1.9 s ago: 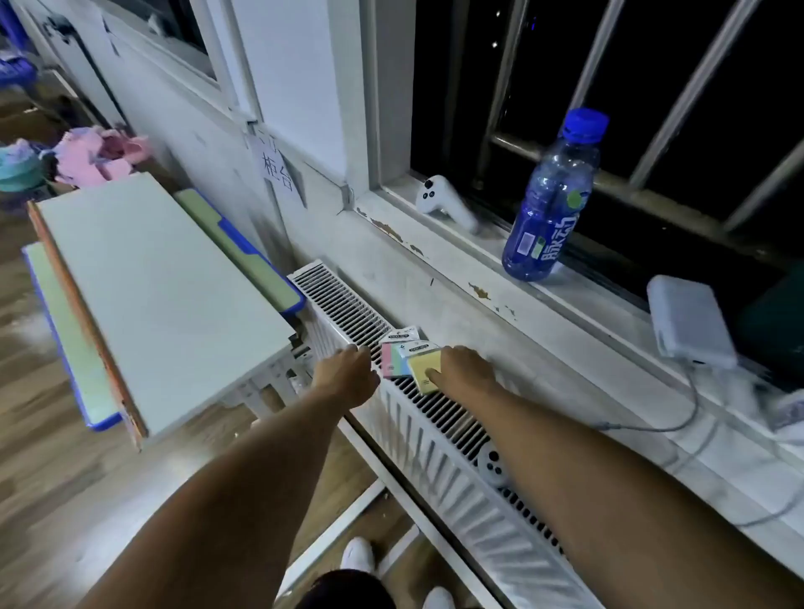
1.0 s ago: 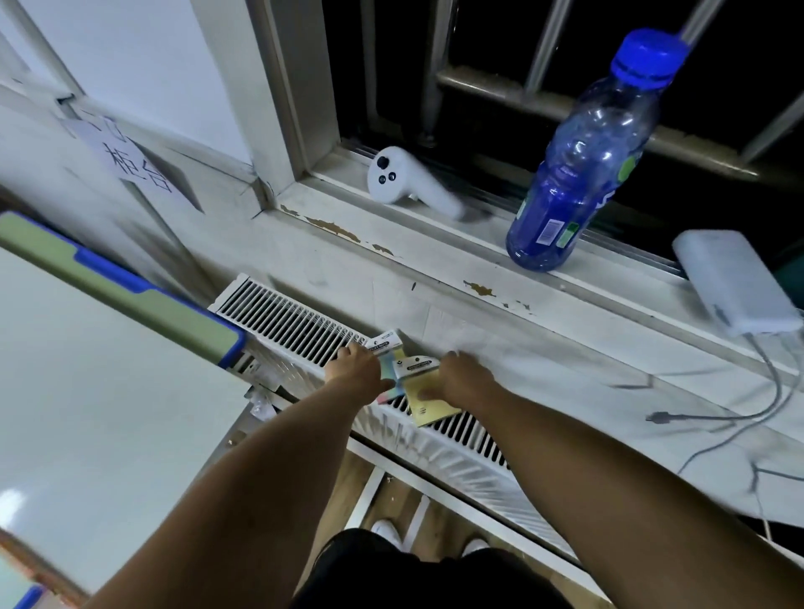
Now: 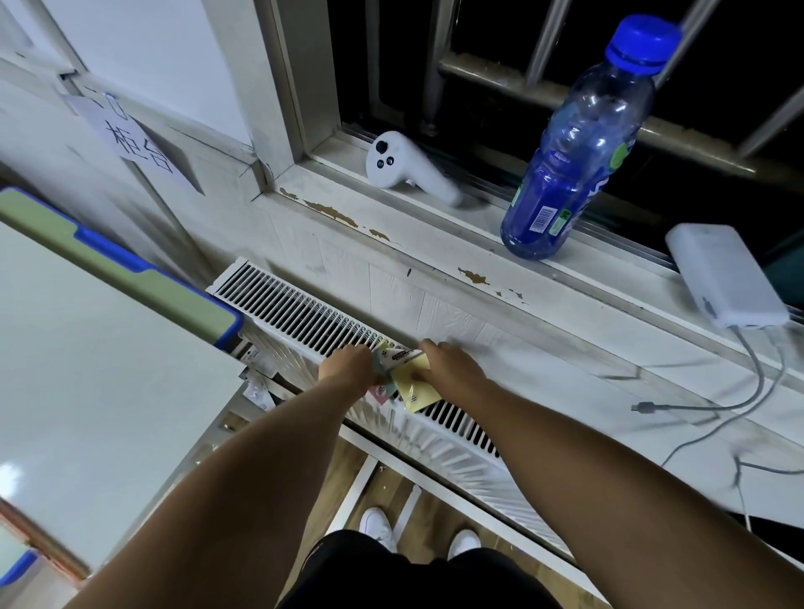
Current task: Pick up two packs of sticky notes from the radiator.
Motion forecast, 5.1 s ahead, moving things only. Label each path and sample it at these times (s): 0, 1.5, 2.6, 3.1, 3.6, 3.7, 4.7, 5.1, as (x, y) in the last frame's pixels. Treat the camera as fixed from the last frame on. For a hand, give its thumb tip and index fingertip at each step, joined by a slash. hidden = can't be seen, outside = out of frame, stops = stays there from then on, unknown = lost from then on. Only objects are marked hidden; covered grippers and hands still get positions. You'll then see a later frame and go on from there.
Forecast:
yellow sticky note pack: (413, 379) (447, 392) (376, 601) outside outside outside hidden hidden
multicolor striped sticky note pack: (383, 377) (407, 406) outside outside outside outside hidden hidden
left hand: (386, 378)/(362, 367) (394, 408)/(382, 409) outside outside outside outside unknown
right hand: (415, 372)/(424, 352) (458, 380)/(461, 373) (368, 587)/(374, 562) outside outside outside unknown

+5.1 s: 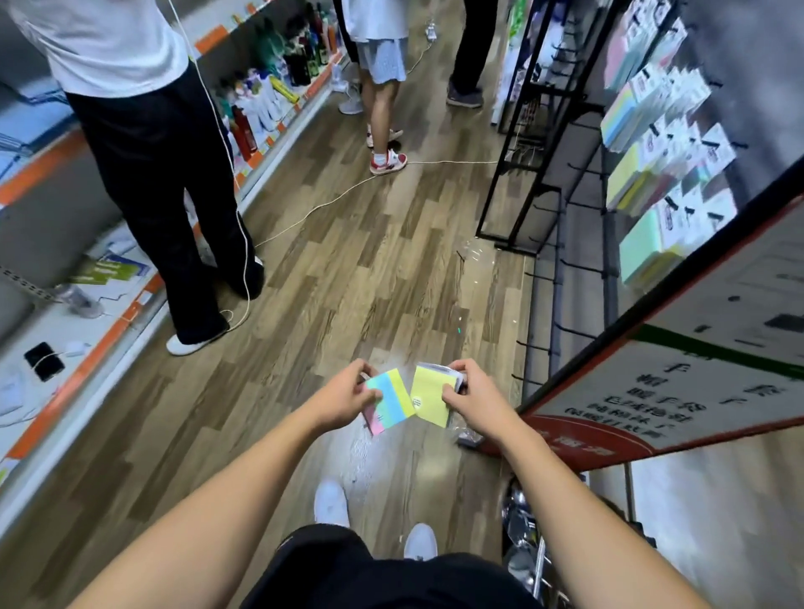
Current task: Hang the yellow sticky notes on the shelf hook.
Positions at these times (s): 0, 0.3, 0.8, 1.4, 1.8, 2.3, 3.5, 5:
yellow sticky note pack: (433, 393) (411, 330) (371, 249) (401, 174) (410, 145) (421, 106) (533, 109) (601, 31)
multicolor striped sticky note pack: (388, 401) (374, 337) (337, 256) (364, 174) (377, 147) (392, 102) (523, 102) (578, 37)
left hand: (375, 393)/(374, 382) (365, 333)/(367, 321) (332, 251)/(332, 243) (357, 172)/(358, 163) (371, 144)/(373, 139) (388, 100)/(391, 95) (529, 98)/(535, 98) (607, 11)/(607, 34)
right hand: (445, 388)/(447, 375) (424, 320)/(422, 314) (385, 240)/(383, 237) (416, 166)/(409, 164) (424, 137)/(418, 136) (435, 100)/(433, 100) (542, 111)/(547, 108) (613, 25)/(635, 10)

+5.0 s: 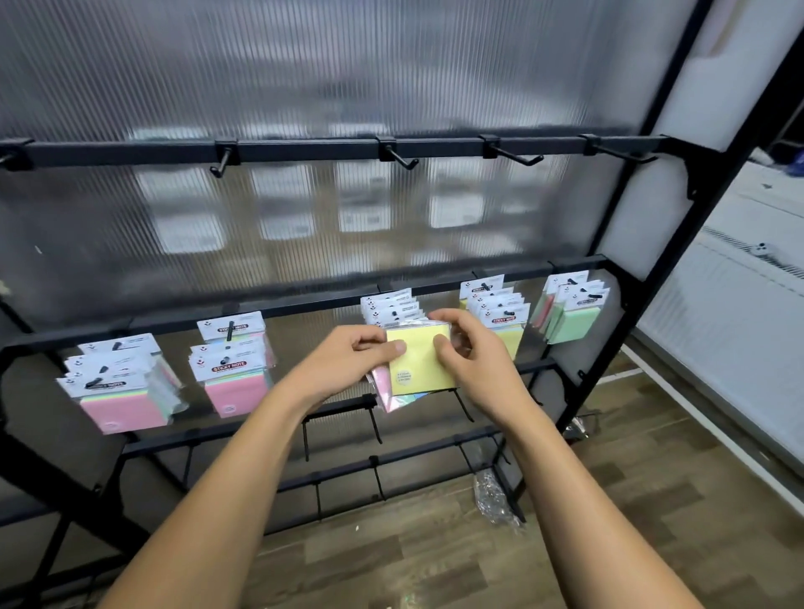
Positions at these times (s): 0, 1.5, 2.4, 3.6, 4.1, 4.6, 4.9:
yellow sticky note pack: (420, 358) (428, 243) (416, 218) (419, 222) (419, 216) (422, 217) (424, 222)
multicolor striped sticky note pack: (392, 397) (400, 336) (388, 326) (394, 327) stops
left hand: (406, 349)/(399, 357) (385, 315)/(396, 307) (382, 311)/(387, 297) (387, 313)/(392, 299) stops
right hand: (438, 339)/(430, 315) (454, 222)/(446, 216) (437, 194)/(432, 190) (438, 191)/(431, 210) (436, 182)/(430, 204) (443, 184)/(431, 189) (446, 190)/(434, 200)

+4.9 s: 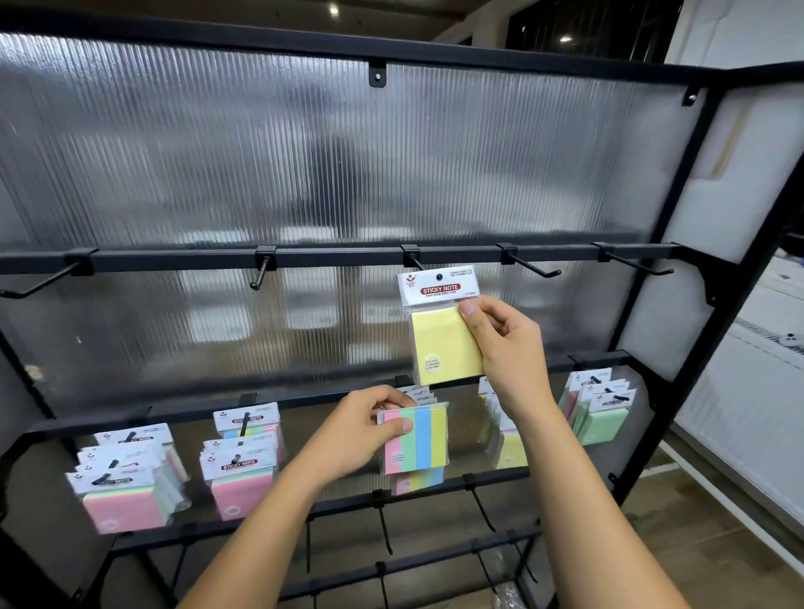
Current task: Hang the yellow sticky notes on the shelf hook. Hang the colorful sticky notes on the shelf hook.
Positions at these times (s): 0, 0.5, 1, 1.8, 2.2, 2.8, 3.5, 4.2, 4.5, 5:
yellow sticky note pack: (445, 329) (429, 319) (420, 308) (415, 304) stops
multicolor striped sticky note pack: (415, 437) (416, 435) (417, 441) (487, 495) (538, 481) (576, 413) (579, 341) (552, 317) (542, 309) (517, 299)
left hand: (409, 421)/(415, 406) (410, 418)/(415, 405) (411, 427)/(418, 414) (480, 474)/(486, 458) (529, 461)/(506, 473) (524, 411)/(524, 396) (510, 415)/(504, 411) (505, 399)/(505, 394) (503, 394)/(503, 391) (495, 402)/(496, 397)
right hand: (467, 303)/(455, 311) (448, 290)/(443, 312) (446, 334)/(442, 335) (509, 473)/(499, 467) (551, 462)/(543, 450) (585, 393)/(586, 406) (599, 329)/(584, 316) (571, 307)/(558, 296) (559, 295)/(550, 292) (536, 304)/(529, 305)

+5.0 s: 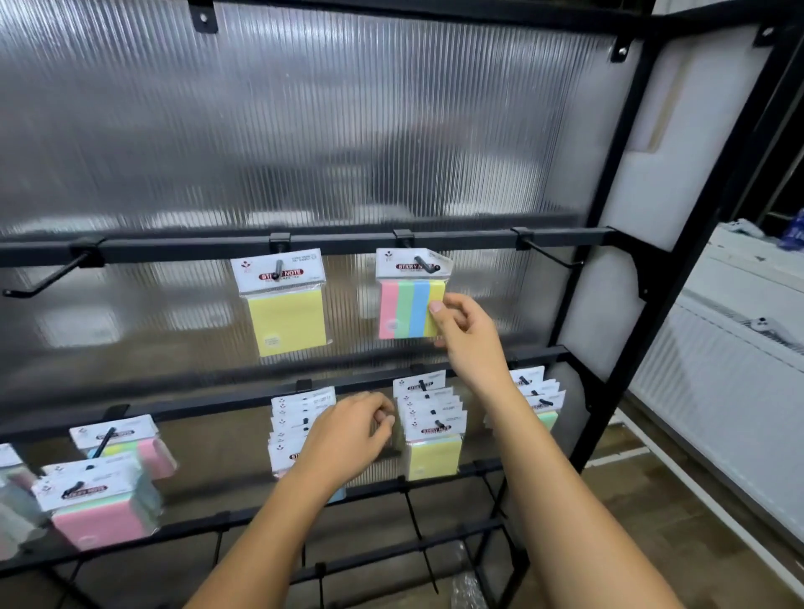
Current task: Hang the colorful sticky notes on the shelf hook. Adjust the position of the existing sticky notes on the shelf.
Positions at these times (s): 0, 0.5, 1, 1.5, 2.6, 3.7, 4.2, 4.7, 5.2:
green sticky note pack: (545, 413) (545, 413) (545, 413) (523, 419) (548, 443) (579, 310) (571, 311) (561, 308) (545, 301)
yellow sticky note pack: (433, 448) (433, 448) (433, 448) (438, 447) (455, 468) (495, 409) (491, 403) (487, 401) (484, 396)
left hand: (391, 413)/(396, 407) (410, 456)/(408, 455) (420, 462)/(407, 459) (439, 470)/(421, 471) (459, 483)/(453, 484) (497, 416)/(487, 420) (495, 409)/(481, 412) (491, 405)/(479, 407) (487, 401)/(477, 400)
right hand: (434, 302)/(431, 302) (466, 446)/(460, 452) (508, 467)/(505, 475) (538, 441)/(553, 420) (581, 446)/(570, 439) (622, 308)/(607, 296) (604, 310)/(594, 302) (593, 303)/(575, 301) (569, 295)/(566, 301)

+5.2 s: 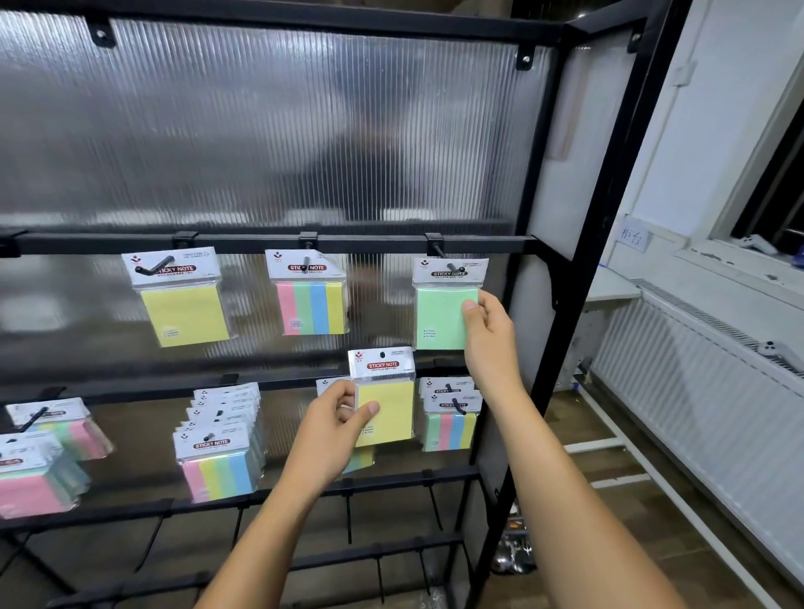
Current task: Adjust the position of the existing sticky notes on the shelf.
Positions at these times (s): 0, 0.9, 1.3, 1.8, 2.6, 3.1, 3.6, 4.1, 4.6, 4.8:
yellow sticky note pack: (383, 399) (340, 434) (249, 388) (172, 329) (192, 327) (196, 306) (195, 300) stops
left hand: (377, 403)/(370, 402) (324, 453)/(321, 443) (197, 457)/(201, 462) (159, 435)/(163, 433) (171, 436)/(175, 438) (166, 433)/(171, 434) (152, 452)/(158, 454) (171, 487)/(171, 487) (192, 479)/(174, 482) (203, 485)/(176, 488)
right hand: (469, 302)/(466, 308) (362, 448)/(353, 442) (259, 410)/(252, 404) (160, 351)/(160, 345) (188, 341)/(185, 341) (198, 314)/(188, 325) (207, 395)/(207, 399) (241, 481)/(231, 484) (264, 481)/(257, 484) (300, 464)/(306, 481)

